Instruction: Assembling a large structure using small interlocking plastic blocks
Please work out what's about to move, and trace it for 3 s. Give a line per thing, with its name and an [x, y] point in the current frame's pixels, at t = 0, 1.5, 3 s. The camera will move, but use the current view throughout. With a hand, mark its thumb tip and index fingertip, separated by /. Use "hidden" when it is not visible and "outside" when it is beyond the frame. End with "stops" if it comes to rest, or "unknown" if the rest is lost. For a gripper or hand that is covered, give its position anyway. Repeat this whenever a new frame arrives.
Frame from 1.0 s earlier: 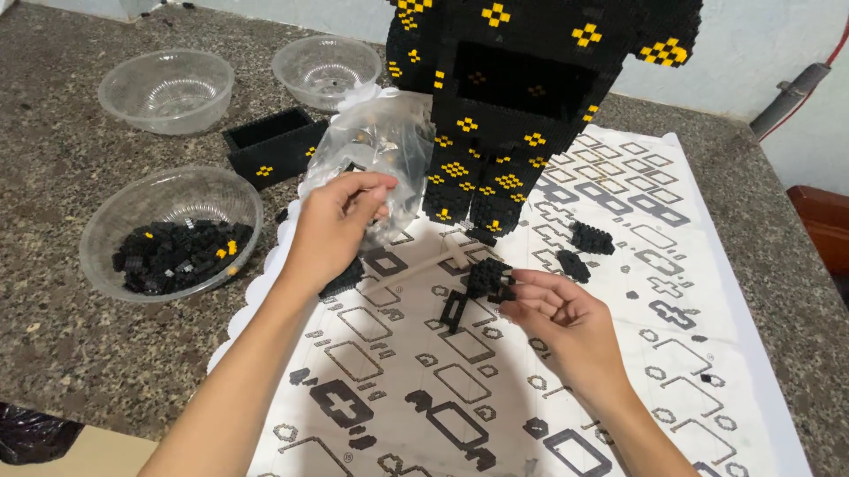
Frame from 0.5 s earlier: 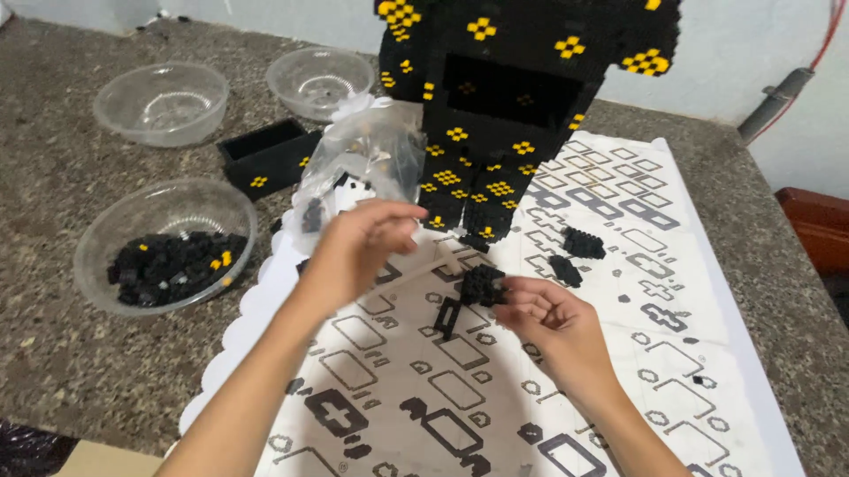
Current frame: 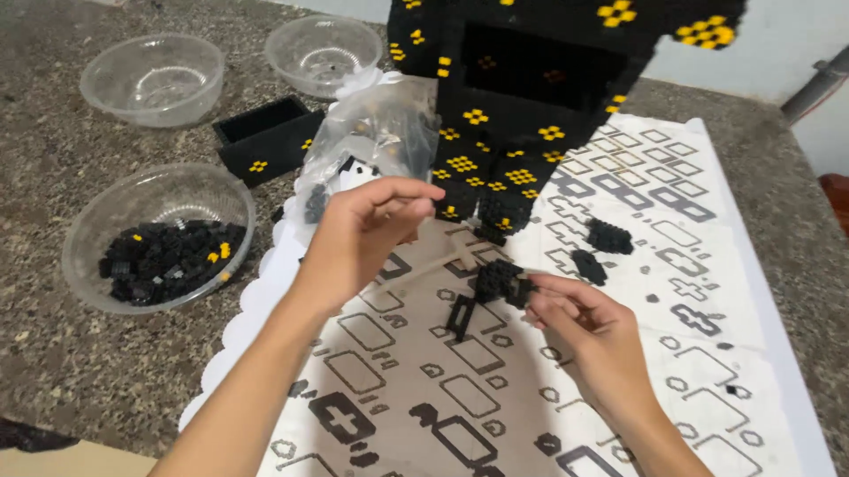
small black block piece: hidden [539, 288] [517, 301]
left hand: [427, 207]/[442, 200] [461, 253]/[477, 246] [473, 285]/[487, 276]
right hand: [537, 302]/[529, 277] [546, 300]/[535, 269] [527, 314]/[523, 297]

